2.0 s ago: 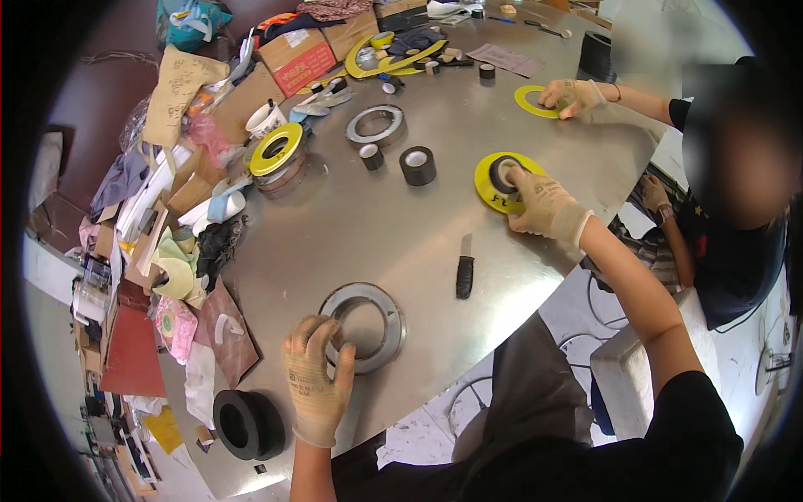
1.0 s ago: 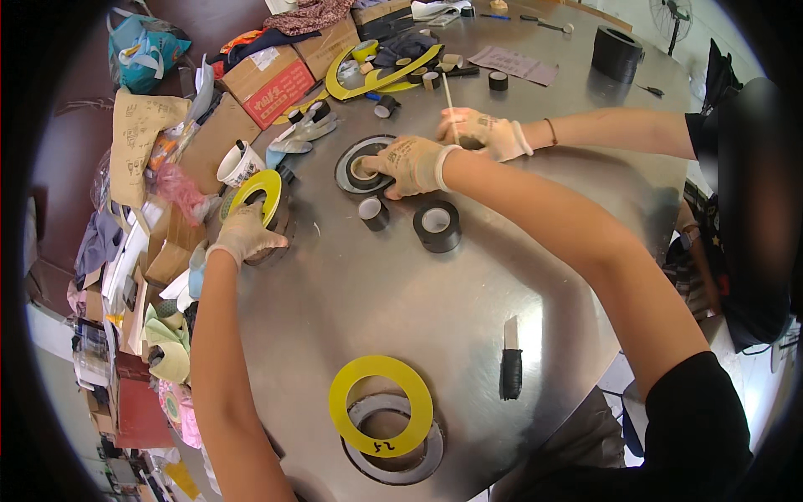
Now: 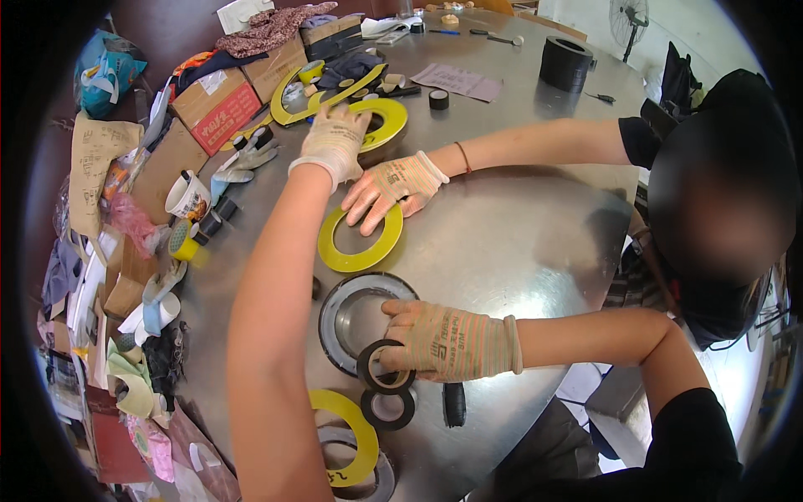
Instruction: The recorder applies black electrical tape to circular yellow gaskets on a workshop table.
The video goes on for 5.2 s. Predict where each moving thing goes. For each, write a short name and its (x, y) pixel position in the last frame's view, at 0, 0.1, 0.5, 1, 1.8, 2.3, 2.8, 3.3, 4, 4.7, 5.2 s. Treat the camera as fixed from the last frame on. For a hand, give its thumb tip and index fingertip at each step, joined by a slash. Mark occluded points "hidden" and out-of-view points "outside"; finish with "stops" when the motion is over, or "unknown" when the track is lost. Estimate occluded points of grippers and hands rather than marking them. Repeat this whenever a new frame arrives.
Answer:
black electrical tape roll with tan core: (385, 366) (383, 365) (370, 354) (366, 328) (451, 296) (457, 210) (483, 296) (358, 377) (435, 491) (427, 483) (424, 501)
yellow gasket marked 25: (329, 438) (329, 438) (329, 438) (329, 438) (329, 438) (329, 438) (329, 438) (322, 438) (390, 487) (397, 494) (399, 500)
gray metal ring: (348, 469) (348, 469) (348, 469) (348, 469) (348, 469) (348, 469) (348, 469) (348, 469) (398, 499) stops
yellow gasket: (360, 233) (360, 233) (359, 229) (361, 232) (348, 256) (366, 293) (361, 305) (364, 281) stops
stack of metal rings with yellow gaskets: (373, 128) (393, 121) stops
left hand: (358, 167)/(357, 124) (353, 163)/(353, 123) (344, 270)/(346, 247) (348, 259)/(347, 233) (326, 299)/(338, 283) (372, 338)/(364, 317) (375, 355)/(360, 328) (351, 474)/(334, 455) (431, 499)/(404, 485) outside outside
right hand: (413, 375)/(391, 360) (412, 378)/(390, 363) (399, 373)/(368, 355) (397, 353)/(369, 331) (455, 341)/(444, 309) (445, 266)/(448, 203) (475, 344)/(472, 298) (390, 398)/(374, 378) outside/(434, 486) (457, 477)/(427, 483) outside

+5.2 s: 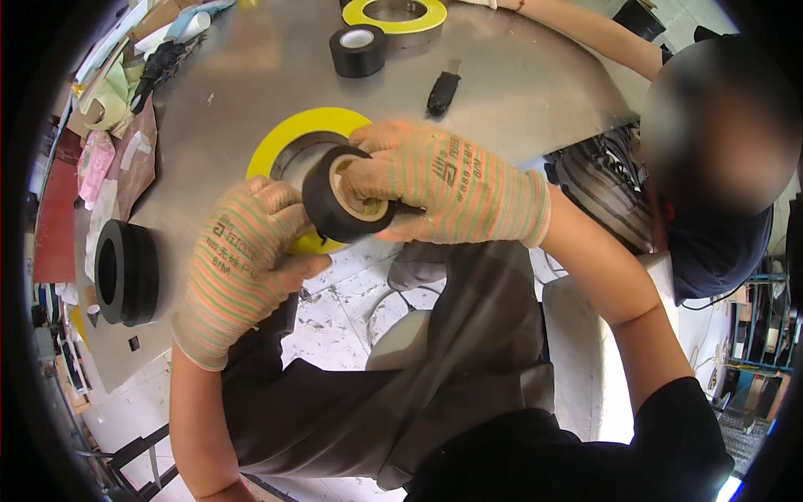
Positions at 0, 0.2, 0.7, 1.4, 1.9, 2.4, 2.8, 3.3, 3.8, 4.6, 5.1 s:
black electrical tape roll with tan core: (349, 193) (374, 194) (380, 173) (345, 91) (399, 54) (565, 270) (473, 189) (425, 197) (357, 169) (373, 174) (374, 188)
yellow gasket marked 25: (319, 179) (328, 186) (336, 179) (344, 183) (323, 170) stops
gray metal ring: (320, 183) (329, 188) (337, 182) (344, 185) stops
left hand: (319, 268)/(314, 220) (334, 273)/(332, 227) (310, 270)/(321, 219) (299, 156)/(278, 136) (279, 140)/(242, 113) unknown
right hand: (382, 231)/(346, 197) (395, 237)/(373, 190) (412, 221)/(375, 172) (360, 140)/(367, 105) (381, 153)/(405, 61) (470, 400)/(513, 271) (417, 336)/(439, 216) (390, 295)/(403, 215) (359, 247)/(358, 188) (376, 260)/(371, 201) (378, 267)/(375, 213)

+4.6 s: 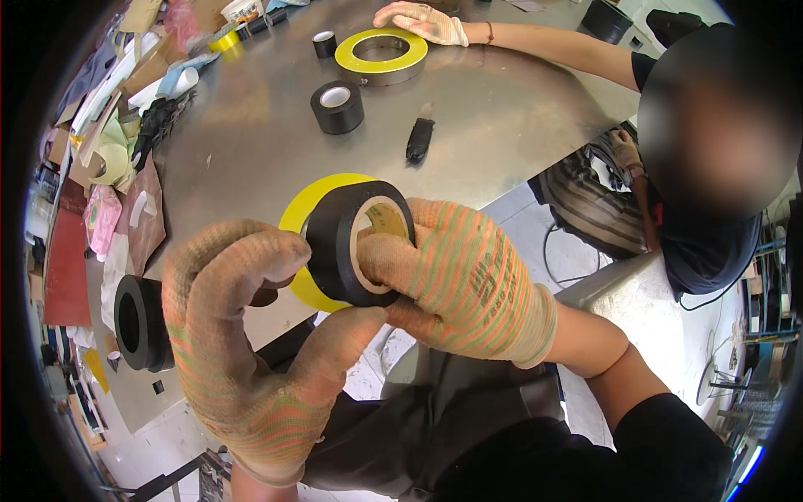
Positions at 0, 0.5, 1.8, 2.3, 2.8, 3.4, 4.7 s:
black electrical tape roll with tan core: (360, 245) (360, 263) (362, 268) (392, 250) (398, 278) (401, 291) (367, 360)
left hand: (382, 323)/(289, 254) (283, 330)/(268, 259) (277, 320)/(258, 279) (299, 333)/(301, 323) (307, 341)/(302, 304) (337, 371)/(325, 362) (384, 457)/(300, 396)
right hand: (373, 310)/(362, 264) (375, 317)/(365, 279) (366, 340)/(396, 280) (385, 323)/(415, 274) (420, 335)/(413, 285) (398, 362)/(405, 294) (379, 420)/(393, 370)

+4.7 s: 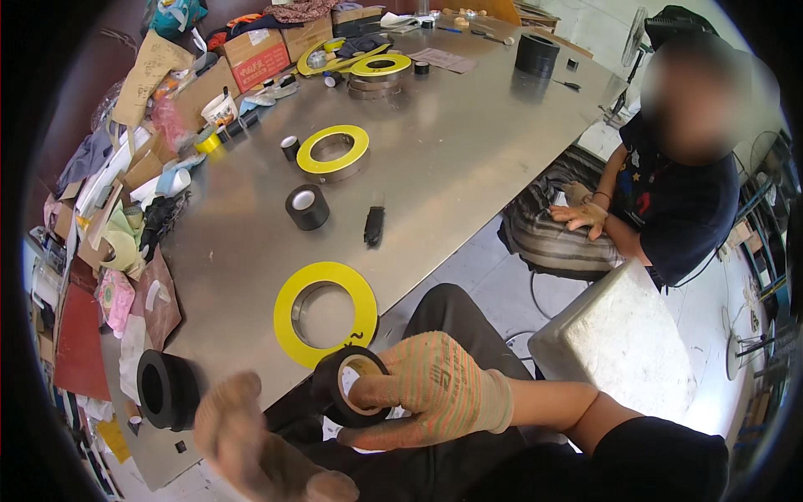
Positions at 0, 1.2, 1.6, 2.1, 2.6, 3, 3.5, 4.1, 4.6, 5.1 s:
black electrical tape roll with tan core: (353, 387) (355, 385) (368, 411) (352, 401) (347, 407) (334, 413) (339, 402) (344, 398) (347, 398) (355, 395)
left hand: (356, 440)/(298, 391) (350, 422)/(339, 413) (335, 451)/(271, 387) (352, 445)/(327, 393) (330, 431)/(319, 411) (341, 440)/(330, 421) (346, 430)/(355, 426) (336, 424)/(337, 416) (343, 426)/(341, 417) (363, 448)/(322, 374)
right hand: (364, 431)/(374, 394) (363, 441)/(365, 401) (363, 452)/(378, 421) (362, 450)/(348, 417) (366, 450)/(342, 446) (357, 455)/(345, 453) (366, 448)/(353, 442) (369, 444)/(348, 439) (371, 443)/(348, 438) (361, 441)/(351, 400)

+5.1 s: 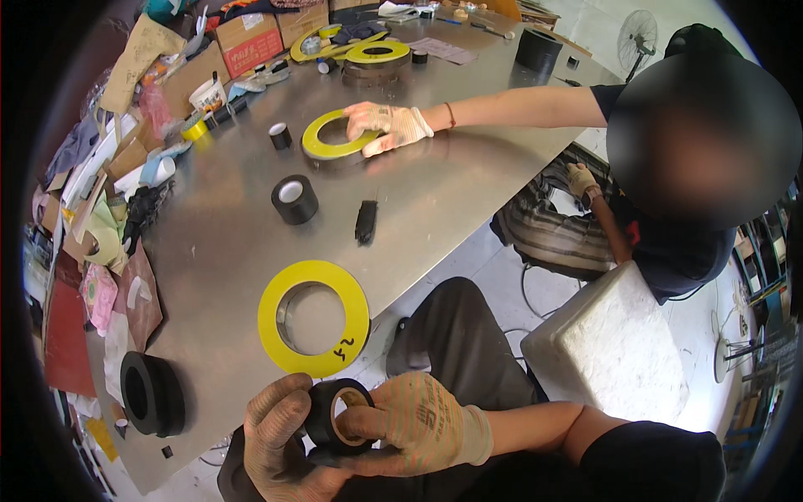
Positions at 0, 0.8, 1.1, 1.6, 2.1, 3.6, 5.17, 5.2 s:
black electrical tape roll with tan core: (339, 417) (349, 400) (383, 445) (375, 417) (367, 389) (372, 375) stops
left hand: (352, 478)/(300, 397) (329, 414)/(323, 396) (360, 479)/(342, 447) (340, 381)/(328, 371) (341, 355)/(331, 343) (330, 395)/(317, 360) (357, 365)/(333, 335) (356, 365)/(332, 335)
right hand: (348, 461)/(334, 420) (349, 451)/(349, 416) (399, 479)/(374, 446) (394, 465)/(381, 447) (376, 436)/(381, 411) (373, 362)/(349, 329) (374, 346)/(351, 316) (373, 348)/(350, 317)

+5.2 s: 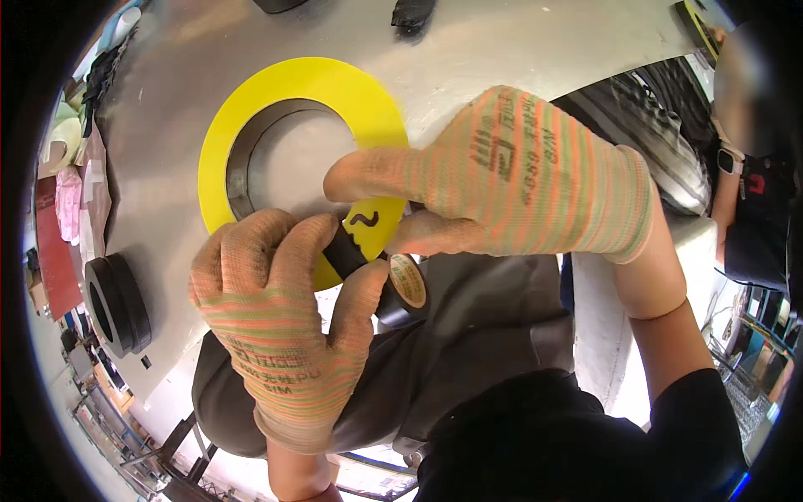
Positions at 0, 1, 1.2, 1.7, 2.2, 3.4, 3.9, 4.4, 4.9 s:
black electrical tape roll with tan core: (399, 290) (425, 316) (418, 319) (428, 313) (432, 302) hidden hidden (399, 302) (421, 302)
yellow gasket marked 25: (305, 172) (333, 210) (326, 216) (332, 203) (347, 192) (333, 188) (362, 158) (316, 177) (334, 198)
gray metal ring: (302, 177) (332, 224) (321, 229) (327, 211) (348, 184) (345, 181) (385, 139) (340, 156) (340, 207)
left hand: (366, 268)/(327, 219) (360, 351)/(268, 272) (318, 374)/(334, 284) (305, 344)/(325, 257) (271, 314)/(253, 244) (214, 308)/(258, 264) (225, 260)/(241, 219) (278, 411)/(267, 385) (396, 317)/(357, 266)
right hand: (402, 252)/(365, 182) (442, 294)/(394, 222) (433, 296)/(382, 228) (445, 292)/(395, 222) (442, 290)/(382, 222) (426, 286)/(361, 217) (425, 287)/(358, 217) (424, 300)/(353, 229) (441, 288)/(380, 221)

